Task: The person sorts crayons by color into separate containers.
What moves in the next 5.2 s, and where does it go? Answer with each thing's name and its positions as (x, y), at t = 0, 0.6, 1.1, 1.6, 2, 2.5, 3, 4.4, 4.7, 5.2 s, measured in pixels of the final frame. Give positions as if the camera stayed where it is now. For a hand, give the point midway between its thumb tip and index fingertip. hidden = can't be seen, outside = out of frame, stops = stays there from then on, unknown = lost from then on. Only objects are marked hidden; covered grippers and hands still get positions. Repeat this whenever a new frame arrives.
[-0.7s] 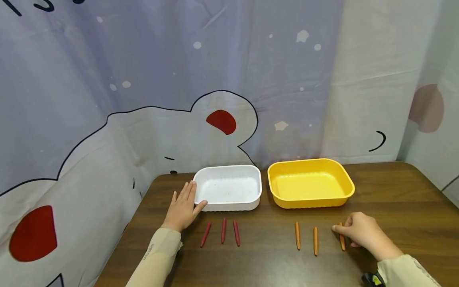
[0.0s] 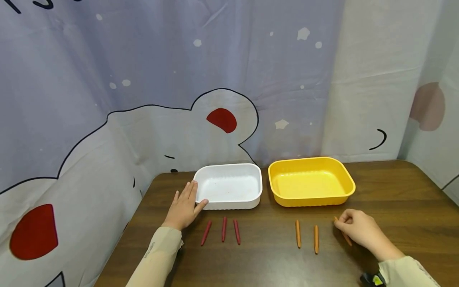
orange crayon: (344, 233) (332, 225) (322, 210) (313, 191) (303, 179) (292, 179) (285, 186) stops
right hand: (332, 223) (322, 214) (314, 200) (305, 182) (298, 170) (286, 172) (279, 182) (281, 176) (287, 175) (303, 196)

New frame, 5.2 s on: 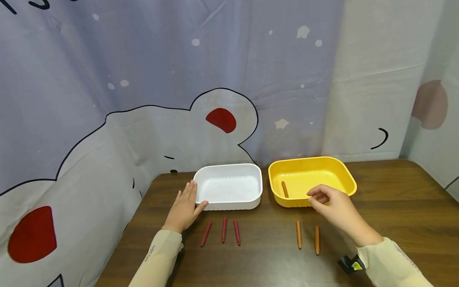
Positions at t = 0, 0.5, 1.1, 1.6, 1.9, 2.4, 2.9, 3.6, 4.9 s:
orange crayon: (317, 240) (317, 240) (317, 241) (322, 243) (323, 242) (320, 232) (315, 226) (311, 201) (302, 184)
right hand: (304, 197) (311, 215) (314, 228) (313, 229) (313, 228) (310, 220) (304, 211) (302, 187) (295, 174)

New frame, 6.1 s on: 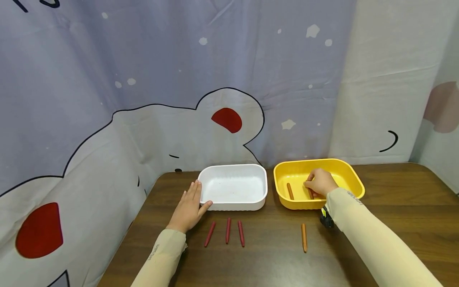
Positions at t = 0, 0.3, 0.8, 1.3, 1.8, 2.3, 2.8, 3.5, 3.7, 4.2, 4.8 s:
orange crayon: (304, 238) (304, 238) (304, 238) (304, 238) (304, 238) (304, 238) (304, 239) (308, 240) (310, 240) (309, 230) (308, 222)
right hand: (302, 184) (303, 182) (299, 181) (303, 187) (304, 200) (302, 217) (301, 228) (301, 229) (301, 227) (298, 218) (300, 208)

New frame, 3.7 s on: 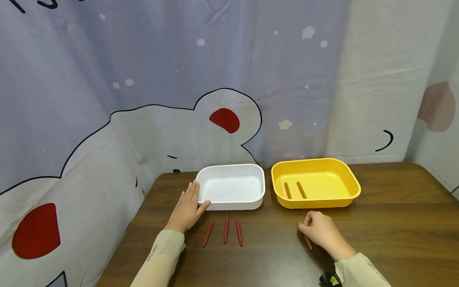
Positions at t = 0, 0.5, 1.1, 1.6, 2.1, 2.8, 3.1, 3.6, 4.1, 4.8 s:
orange crayon: (307, 238) (306, 229) (305, 221) (309, 208) (323, 193) (324, 182) (321, 183) (319, 188) (321, 189) (321, 191)
right hand: (298, 225) (296, 217) (297, 208) (301, 195) (316, 181) (316, 171) (314, 174) (311, 180) (312, 184) (313, 185)

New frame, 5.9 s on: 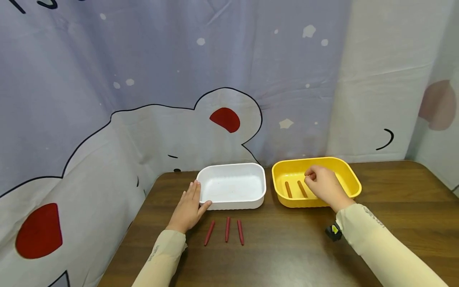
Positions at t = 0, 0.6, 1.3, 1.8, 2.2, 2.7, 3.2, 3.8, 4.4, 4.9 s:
red crayon: (240, 232) (240, 232) (240, 232) (240, 232) (240, 233) (239, 223) (239, 219) (245, 222) (242, 202) (247, 185)
right hand: (302, 176) (279, 196) (249, 218) (240, 224) (238, 224) (238, 225) (238, 222) (239, 212) (238, 193) (243, 178)

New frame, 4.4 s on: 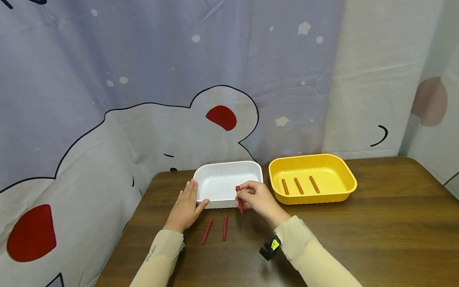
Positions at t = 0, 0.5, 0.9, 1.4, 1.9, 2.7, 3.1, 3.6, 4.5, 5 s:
red crayon: (240, 200) (244, 183) (243, 182) (239, 178) hidden hidden hidden (244, 190) stops
right hand: (235, 192) (240, 177) (240, 175) (238, 179) (241, 179) (238, 180) (236, 186) (227, 209) (222, 220) (224, 219)

